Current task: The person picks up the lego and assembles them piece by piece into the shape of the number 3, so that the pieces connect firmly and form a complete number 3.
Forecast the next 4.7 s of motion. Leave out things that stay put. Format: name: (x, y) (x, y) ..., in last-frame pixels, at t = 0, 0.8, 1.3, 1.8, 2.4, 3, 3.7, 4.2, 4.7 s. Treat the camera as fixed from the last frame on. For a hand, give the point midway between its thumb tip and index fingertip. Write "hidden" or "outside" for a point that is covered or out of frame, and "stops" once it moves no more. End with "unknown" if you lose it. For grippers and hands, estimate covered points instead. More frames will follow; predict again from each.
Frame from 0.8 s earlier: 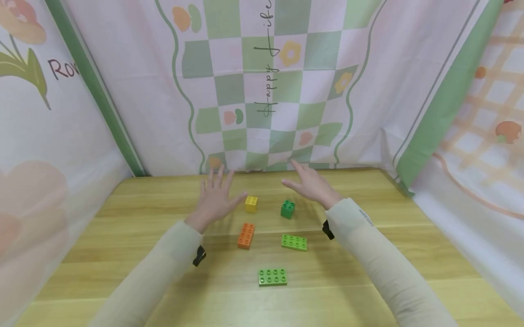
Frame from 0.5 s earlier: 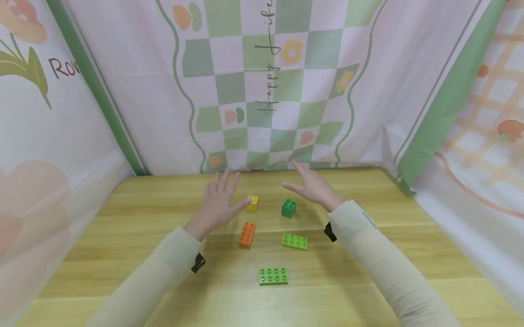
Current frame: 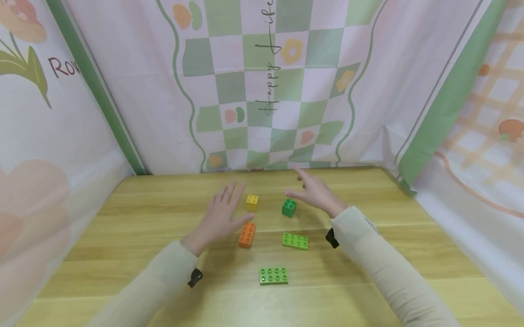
left hand: (259, 198) (272, 232) (276, 248) (279, 261) (277, 274) (274, 276) stops
right hand: (299, 178) (300, 191) (299, 198) (299, 201) (300, 203) (300, 205) (301, 204) (302, 207) (299, 212)

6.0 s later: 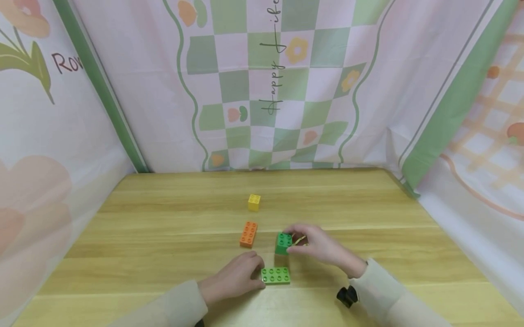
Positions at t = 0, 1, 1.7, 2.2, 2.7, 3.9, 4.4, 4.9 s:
dark green square brick: (283, 243) (282, 265) (283, 269) stops
right hand: (295, 242) (292, 262) (293, 268) (293, 270) (294, 270) (295, 261) (300, 250) (308, 240)

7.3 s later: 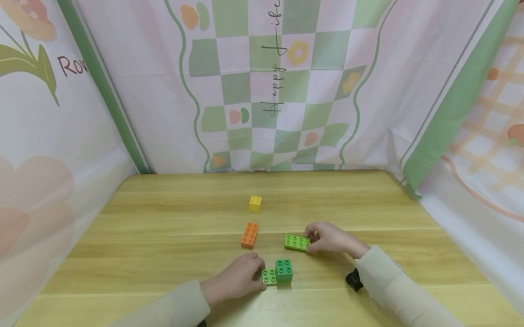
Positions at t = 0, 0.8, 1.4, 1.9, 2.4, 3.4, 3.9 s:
light green flat brick: (297, 243) (293, 238) (287, 245) (280, 256) (278, 261) stops
right hand: (315, 244) (312, 241) (306, 248) (299, 258) (298, 263) (297, 267) (297, 269)

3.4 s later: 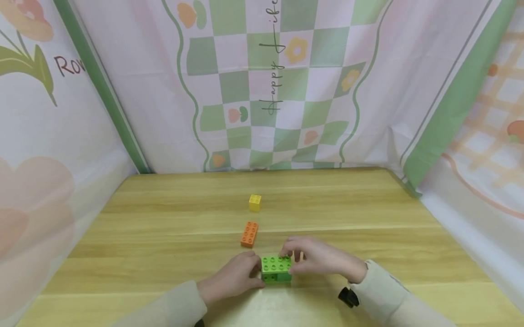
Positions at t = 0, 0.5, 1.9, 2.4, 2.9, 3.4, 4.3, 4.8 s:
right hand: (296, 266) (297, 268) (296, 266) (295, 260) (294, 251) (291, 242) (287, 225) (286, 217)

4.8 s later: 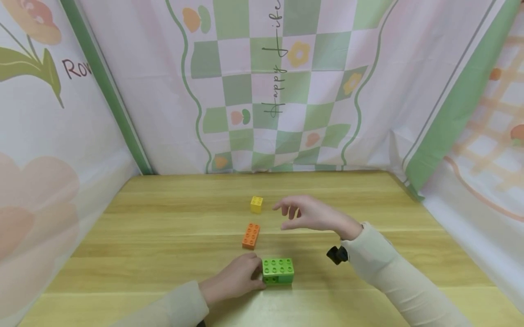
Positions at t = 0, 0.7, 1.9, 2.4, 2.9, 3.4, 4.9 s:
right hand: (287, 219) (285, 206) (280, 190) (275, 187) (274, 187) (274, 190) (273, 202)

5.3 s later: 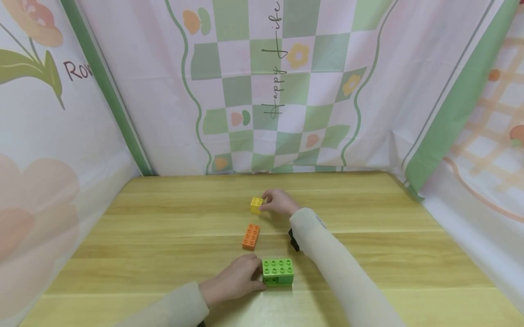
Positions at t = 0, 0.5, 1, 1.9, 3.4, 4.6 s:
yellow square brick: (256, 205) (257, 206) (260, 206) (265, 204) (269, 209) (277, 221)
right hand: (271, 204) (271, 205) (274, 204) (279, 203) (284, 209) (293, 222)

